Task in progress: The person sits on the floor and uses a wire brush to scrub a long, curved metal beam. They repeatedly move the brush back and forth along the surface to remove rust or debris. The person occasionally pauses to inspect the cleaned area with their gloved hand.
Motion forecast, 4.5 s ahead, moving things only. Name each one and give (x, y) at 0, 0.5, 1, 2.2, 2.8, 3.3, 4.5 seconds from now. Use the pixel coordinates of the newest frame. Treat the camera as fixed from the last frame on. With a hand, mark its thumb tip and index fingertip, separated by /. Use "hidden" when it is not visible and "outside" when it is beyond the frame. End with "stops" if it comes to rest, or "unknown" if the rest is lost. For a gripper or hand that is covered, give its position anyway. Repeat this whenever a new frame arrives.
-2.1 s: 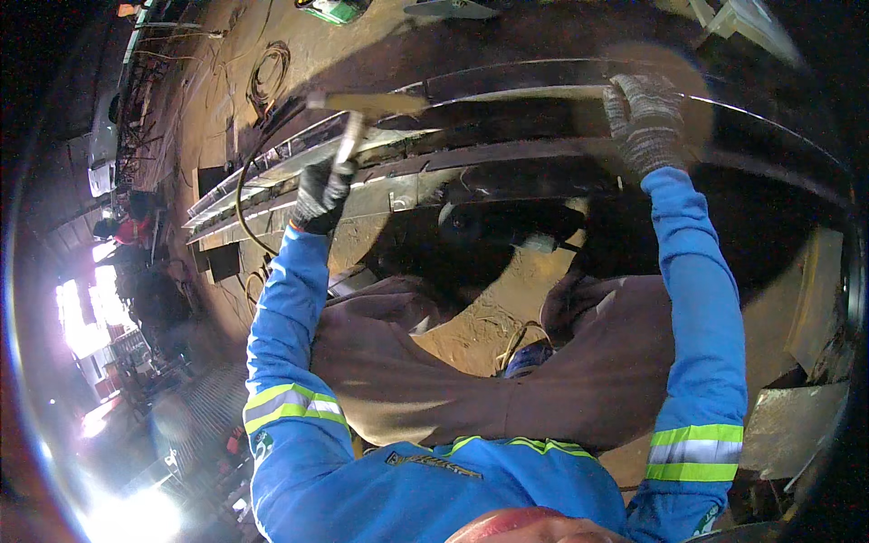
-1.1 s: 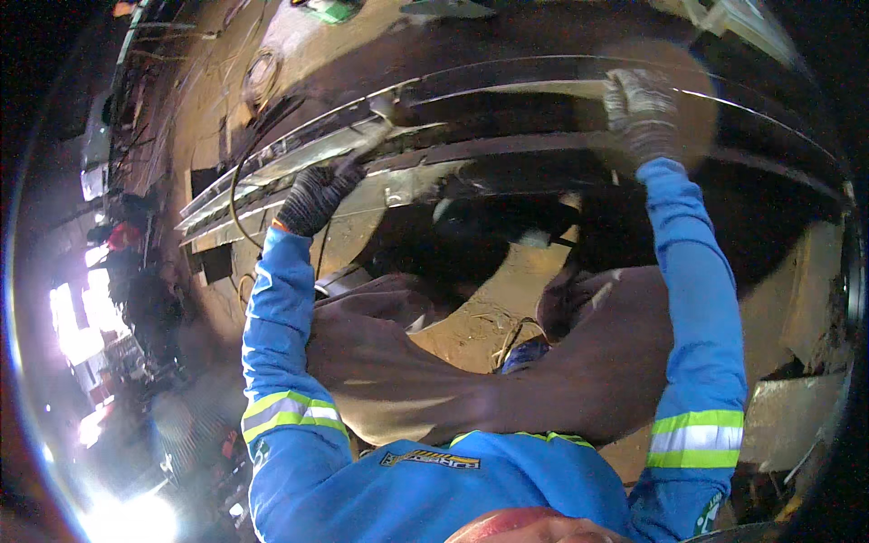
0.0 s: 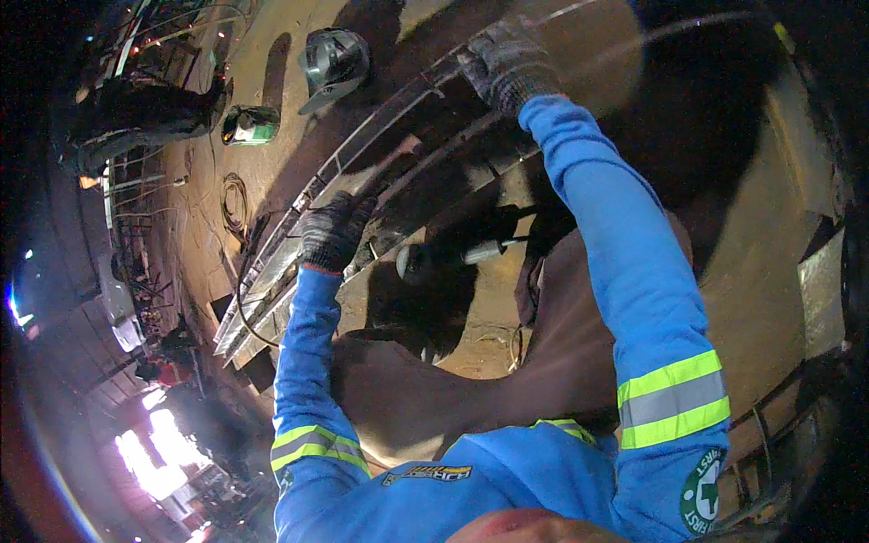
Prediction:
metal chipping hammer: (384, 172) (360, 170) (377, 168) (345, 148) (384, 163) (391, 177) (409, 229)
left hand: (367, 202)/(351, 202) (364, 196)/(355, 198) (359, 211)/(342, 211) (337, 196)/(352, 204) (367, 213)/(365, 208) (382, 215)/(375, 224) (381, 266)/(366, 260)
right hand: (465, 56)/(481, 38) (459, 61)/(473, 40) (464, 54)/(479, 38) (498, 65)/(507, 51) (489, 66)/(494, 51) (497, 62)/(501, 49) (458, 49)/(484, 45)

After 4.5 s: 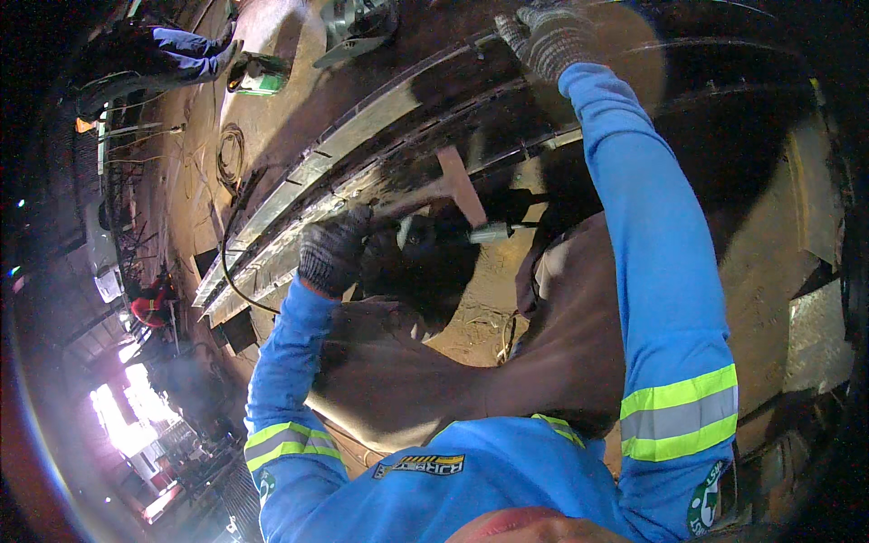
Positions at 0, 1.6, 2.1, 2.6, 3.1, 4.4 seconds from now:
metal chipping hammer: (421, 198) (476, 216) (436, 181) (464, 199) (445, 178) (408, 167)
long curved metal beam: (441, 125) (461, 117) (449, 123) (460, 118) (454, 118) (447, 118)
left hand: (386, 235)/(370, 226) (422, 219)/(414, 205) (423, 221)/(413, 200) (426, 218)/(411, 199) (426, 208)/(412, 198) (398, 200)/(392, 176)

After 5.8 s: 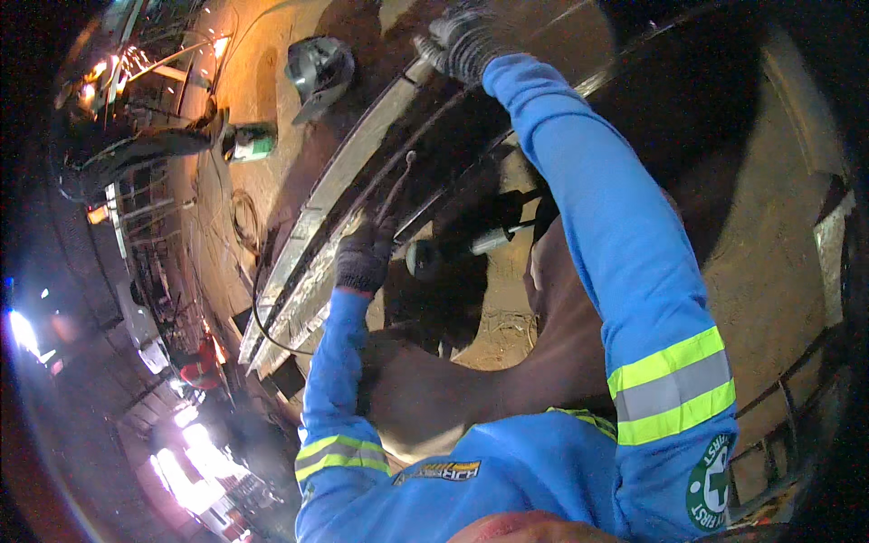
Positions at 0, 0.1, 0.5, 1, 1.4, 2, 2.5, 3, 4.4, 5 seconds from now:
metal chipping hammer: (395, 187) (394, 176) (393, 177) (400, 192) (380, 208) (357, 227) (371, 252) (361, 233) (376, 241) (356, 252)
long curved metal beam: (413, 143) (422, 136) (426, 133) (412, 141) (407, 153) (410, 151) (410, 149) (407, 154) (375, 187) (382, 180)
left hand: (394, 227)/(382, 213) (397, 218)/(385, 208) (400, 208)/(388, 196) (397, 227)/(386, 225) (385, 237)/(372, 240) (364, 261)/(361, 251) (374, 265)/(364, 256) (370, 250)/(359, 259) (373, 268)/(360, 268) (347, 281)/(337, 282)
right hand: (422, 28)/(443, 20) (429, 28)/(449, 22) (437, 30)/(456, 23) (424, 32)/(445, 24) (425, 35)/(445, 26) (435, 29)/(455, 17) (439, 26)/(466, 19) (440, 29)/(459, 15) (446, 30)/(465, 6) (448, 30)/(467, 7)

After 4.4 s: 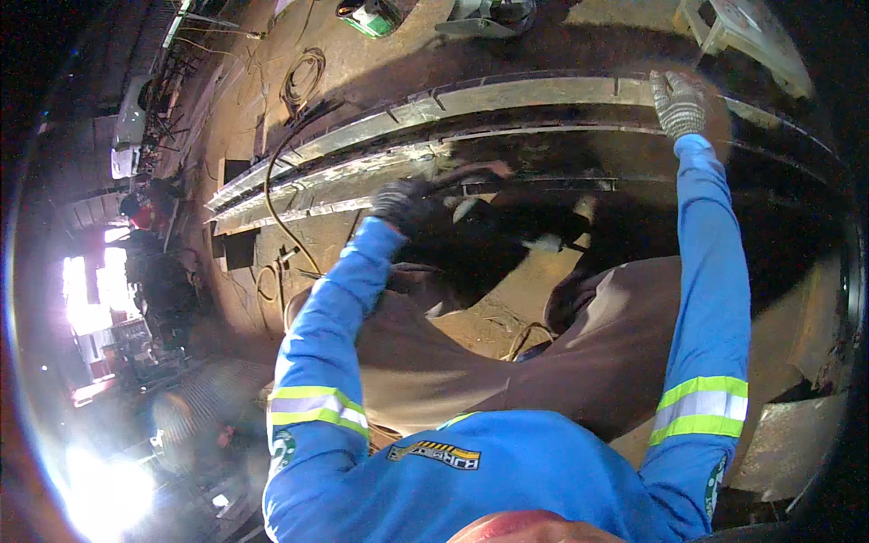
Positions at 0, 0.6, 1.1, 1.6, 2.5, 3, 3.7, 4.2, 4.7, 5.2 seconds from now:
metal chipping hammer: (459, 176) (430, 174) (425, 173) (425, 192) (445, 207) (479, 174) (458, 168) (475, 172) (473, 195) (449, 198)
long curved metal beam: (482, 132) (493, 131) (491, 129) (496, 130) (394, 157) stops
left hand: (442, 197)/(423, 190) (405, 194)/(389, 189) (413, 197)/(393, 193) (412, 200)/(389, 193) (501, 262)/(489, 242) (508, 290)/(504, 259) (516, 301)/(510, 283) (509, 296)/(502, 277) (518, 314)/(516, 293) (502, 321)/(492, 303)
right hand: (647, 74)/(666, 69) (648, 74)/(666, 71) (653, 75)/(669, 74) (650, 75)/(668, 76) (462, 248)/(472, 230) (505, 195)/(509, 168) (485, 179)/(497, 160) (510, 180)/(511, 160) (490, 200)/(494, 175) (478, 200)/(486, 173)

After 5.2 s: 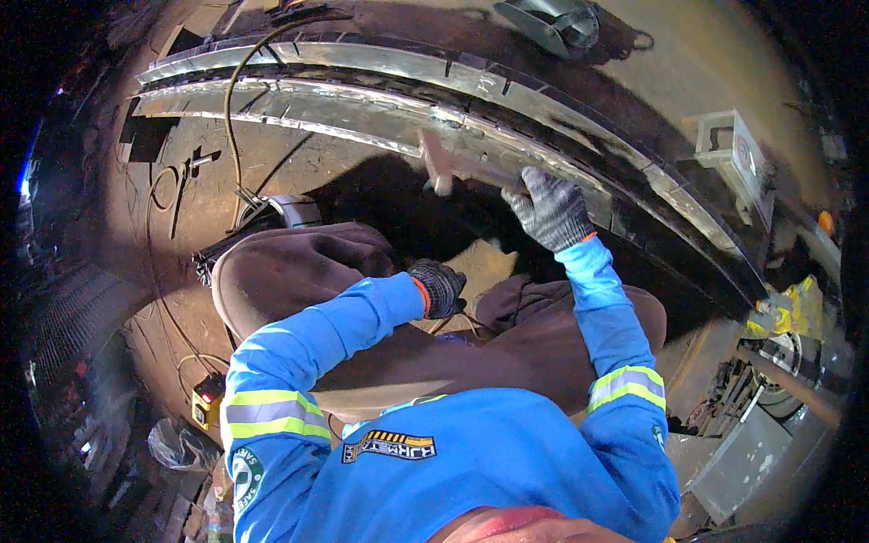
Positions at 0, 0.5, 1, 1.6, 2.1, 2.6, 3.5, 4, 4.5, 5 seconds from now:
metal chipping hammer: (472, 172) (494, 151) (460, 163) (470, 152) (432, 163) (446, 147) (448, 144) (443, 142) (428, 136) (324, 157)
left hand: (461, 305)/(449, 284) (463, 304)/(454, 279) (462, 305)/(452, 283) (461, 304)/(452, 282) (458, 304)/(449, 283) (453, 303)/(445, 279) (457, 305)/(447, 282) (453, 303)/(443, 281) (455, 304)/(446, 283) (465, 329)/(468, 317)
right hand: (504, 189)/(522, 169) (511, 181)/(531, 173) (496, 189)/(516, 177) (496, 184)/(514, 172) (474, 185)/(493, 166) (471, 173)/(487, 166) (477, 177)/(496, 166) (467, 175)/(486, 167) (460, 169)/(478, 157) (376, 169)/(389, 142)

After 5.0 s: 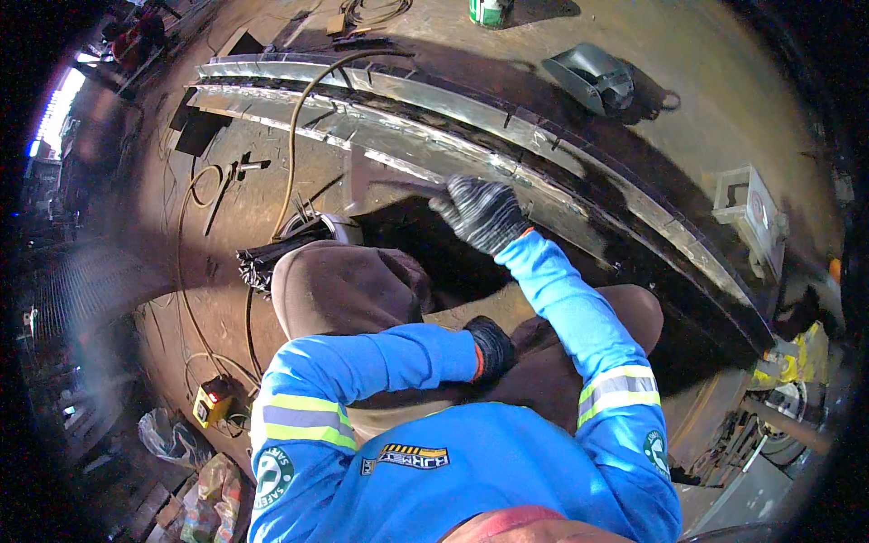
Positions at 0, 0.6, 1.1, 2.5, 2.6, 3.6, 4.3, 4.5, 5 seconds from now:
metal chipping hammer: (394, 185) (436, 166) (438, 165) (455, 159) (451, 160) (430, 171) (419, 158) (411, 149) (410, 152)
left hand: (495, 363)/(498, 353) (501, 356)/(504, 345) (496, 350)/(499, 340) (492, 351)/(496, 339) (491, 352)/(495, 339) (498, 345)/(512, 340) (496, 342)/(499, 333) (509, 330)/(514, 317) (486, 354)/(490, 342)
right hand: (441, 204)/(454, 181) (460, 193)/(478, 183) (473, 187)/(488, 186) (472, 178)/(485, 170) (468, 181)/(483, 175) (464, 192)/(477, 175) (436, 180)/(449, 166) stops

